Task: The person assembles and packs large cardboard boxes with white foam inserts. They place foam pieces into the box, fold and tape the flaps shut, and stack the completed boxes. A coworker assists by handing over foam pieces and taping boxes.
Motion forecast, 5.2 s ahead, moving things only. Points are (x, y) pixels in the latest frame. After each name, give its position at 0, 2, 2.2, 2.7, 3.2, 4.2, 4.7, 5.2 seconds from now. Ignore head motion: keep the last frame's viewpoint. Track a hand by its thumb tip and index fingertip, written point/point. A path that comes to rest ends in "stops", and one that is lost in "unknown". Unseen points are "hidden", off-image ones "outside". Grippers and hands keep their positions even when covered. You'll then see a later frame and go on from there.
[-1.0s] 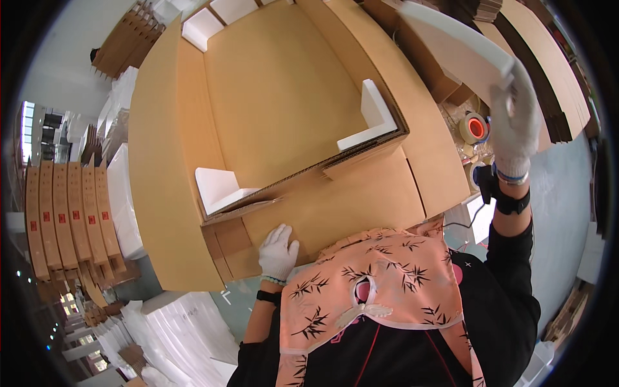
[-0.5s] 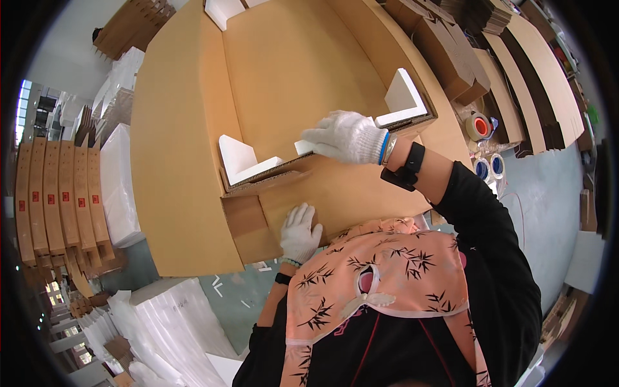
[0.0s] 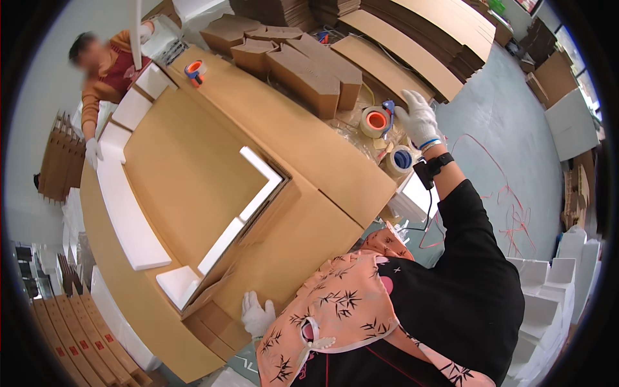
long creased cardboard liner: (401, 50) (219, 269) (209, 263) (170, 244) (200, 255) (219, 234) hidden hidden
left hand: (268, 304)/(251, 294) (127, 336)/(126, 311) (143, 341)/(141, 325) (153, 336)/(146, 330) (143, 312)/(137, 303) (197, 290)/(187, 286) outside outside
right hand: (398, 109)/(404, 91) (363, 188)/(355, 190) (334, 144)/(295, 143) (230, 167)/(219, 152) (255, 164)/(246, 146) (250, 183)/(265, 171) (243, 176)/(229, 166) (268, 358)/(247, 354)

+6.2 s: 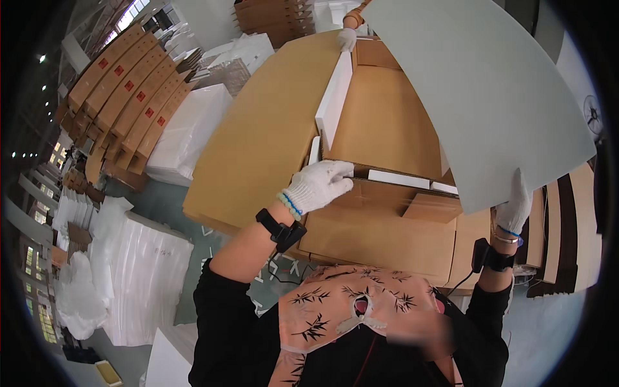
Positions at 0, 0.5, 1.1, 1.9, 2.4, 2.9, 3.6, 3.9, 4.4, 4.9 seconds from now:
long creased cardboard liner: hidden (367, 173) (385, 199) (375, 196) hidden hidden hidden hidden hidden hidden
large white foam sheet: (484, 97) (391, 106) (379, 125) (377, 128) (377, 128) hidden hidden hidden hidden hidden
large cardboard box: hidden hidden hidden hidden (197, 168) (197, 168) (197, 168) (197, 168) (197, 168) (228, 168)
left hand: (348, 184)/(348, 171) (360, 191)/(349, 185) (345, 192)/(350, 178) (220, 270)/(227, 271) (256, 255)/(253, 255) (240, 245)/(241, 244) (229, 274)/(231, 274) (228, 276)/(230, 278) (221, 251)/(222, 246) (228, 233)/(221, 222)
right hand: (514, 171)/(511, 161) (437, 182)/(433, 156) (374, 189)/(349, 189) (441, 210)/(435, 214) (445, 192)/(440, 169) (442, 287)/(449, 268) (316, 238)/(311, 222) (298, 253)/(294, 228) (289, 255)/(279, 231) (296, 220)/(297, 217)

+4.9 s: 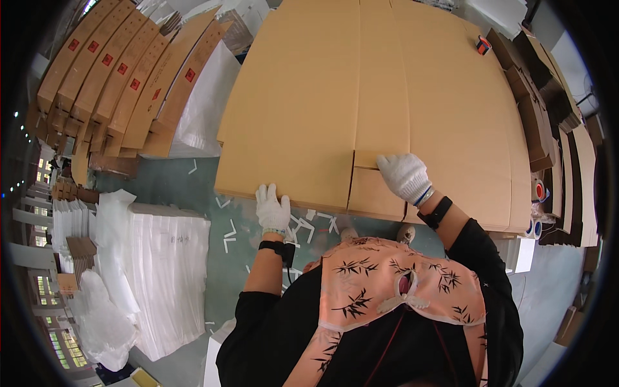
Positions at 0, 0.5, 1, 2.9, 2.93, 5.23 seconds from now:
large cardboard box: (377, 106) (381, 87) (405, 81) (513, 131) (517, 131) (462, 124)
left hand: (285, 198)/(272, 186) (251, 187)/(245, 186) (245, 171)/(243, 167) (407, 125)/(397, 139) (406, 124)/(396, 139) (424, 172)/(435, 123)
right hand: (388, 170)/(389, 167) (393, 153)/(398, 151) (409, 150)/(411, 146) (505, 168)/(514, 166) (509, 172)/(518, 171) (536, 200)/(534, 197)

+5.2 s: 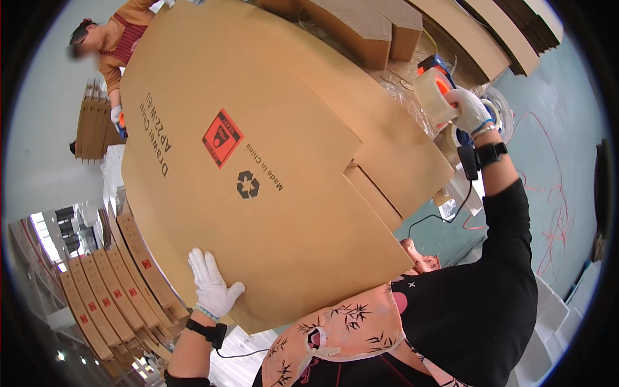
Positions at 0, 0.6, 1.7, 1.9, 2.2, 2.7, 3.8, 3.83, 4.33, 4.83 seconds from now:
large cardboard box: (251, 164) (249, 164) (251, 101) (253, 95) (251, 91) (244, 84) (201, 169) (198, 167) (197, 158) (210, 143)
orange and blue tape dispenser: (437, 92) (370, 137) (268, 290) (260, 301) (248, 305) (230, 310) (456, 78) (453, 77) (437, 83) (436, 83)
left hand: (241, 285)/(206, 252) (255, 275)/(218, 244) (218, 261)/(222, 240) (221, 254)/(228, 236) (232, 248)/(235, 234) (232, 244)/(233, 226) (237, 317)/(216, 314) (234, 319)/(214, 318) (217, 339)/(203, 336) (209, 323)/(206, 330)
right hand: (444, 98)/(438, 97) (372, 104)/(351, 102) (290, 254)/(293, 240) (282, 275)/(283, 264) (241, 235)/(238, 233) (244, 272)/(241, 261) (452, 85)/(453, 89) (448, 84)/(451, 88) (442, 70)/(452, 56) (422, 53)/(420, 33)

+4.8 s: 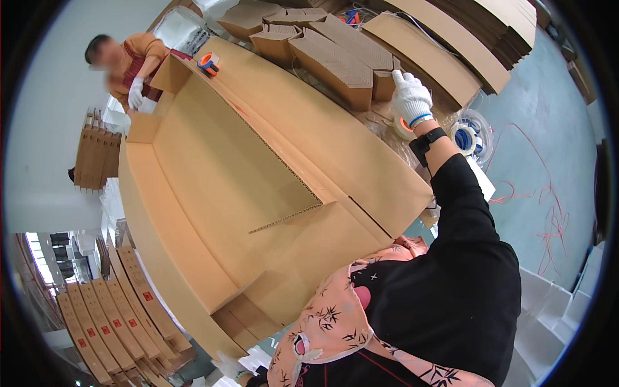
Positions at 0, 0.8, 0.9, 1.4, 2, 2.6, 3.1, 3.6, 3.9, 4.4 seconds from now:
large cardboard box: (218, 184) (217, 181) (220, 187) (222, 190) (211, 228) (183, 226) (187, 228) (199, 211) (197, 211) (218, 178)
folded cardboard corner piece: hidden (395, 97) (395, 99) (299, 149) (245, 214) (219, 293) (230, 294) stops
folded cardboard corner piece: hidden hidden hidden hidden hidden (233, 266) (243, 245) (320, 185) (318, 189) (313, 196)
left hand: (217, 352)/(213, 360) (270, 230)/(265, 223) (275, 242)/(272, 241) (283, 250)/(280, 247) (210, 302)/(194, 298) (219, 287)/(207, 277) (218, 285)/(215, 278) (237, 293)/(225, 290) (232, 289)/(223, 287) (228, 310)/(219, 307)
right hand: (399, 93)/(396, 74) (405, 104)/(409, 98) (406, 110)/(413, 108) (306, 168)/(316, 164) (266, 170)/(262, 174) (215, 278)/(235, 270) (238, 228)/(228, 230) (314, 180)/(329, 170) (303, 212)/(305, 192) (451, 102)/(472, 95)

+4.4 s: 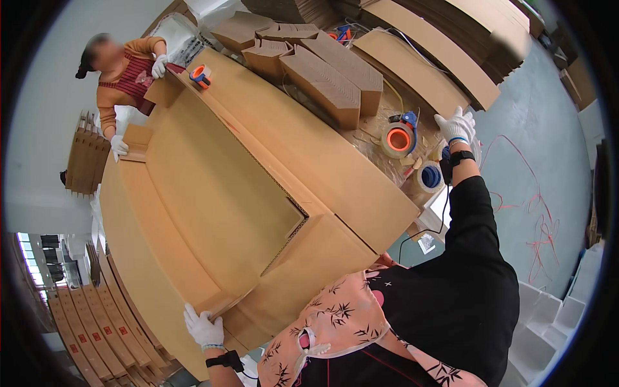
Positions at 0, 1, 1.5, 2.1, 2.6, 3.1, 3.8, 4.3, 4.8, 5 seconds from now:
large cardboard box: (208, 193) (204, 204) (211, 271) (182, 252) (186, 268) (284, 287) stops
flat cardboard strip: (414, 70) (410, 67) (193, 239) (251, 286) (249, 290) hidden hidden hidden hidden hidden
left hand: (219, 321)/(210, 318) (220, 323)/(212, 320) (219, 317)/(211, 314) (231, 311)/(223, 305) (221, 312)/(206, 301) (215, 287)/(201, 279) (204, 280)/(198, 276) (205, 277)/(197, 272) (211, 280)/(200, 273) (214, 284)/(201, 276)
right hand: (440, 118)/(461, 110) (462, 98)/(464, 90) (273, 181)/(253, 171) (305, 223)/(293, 221) (332, 304)/(331, 284) (464, 384)/(471, 381) unknown

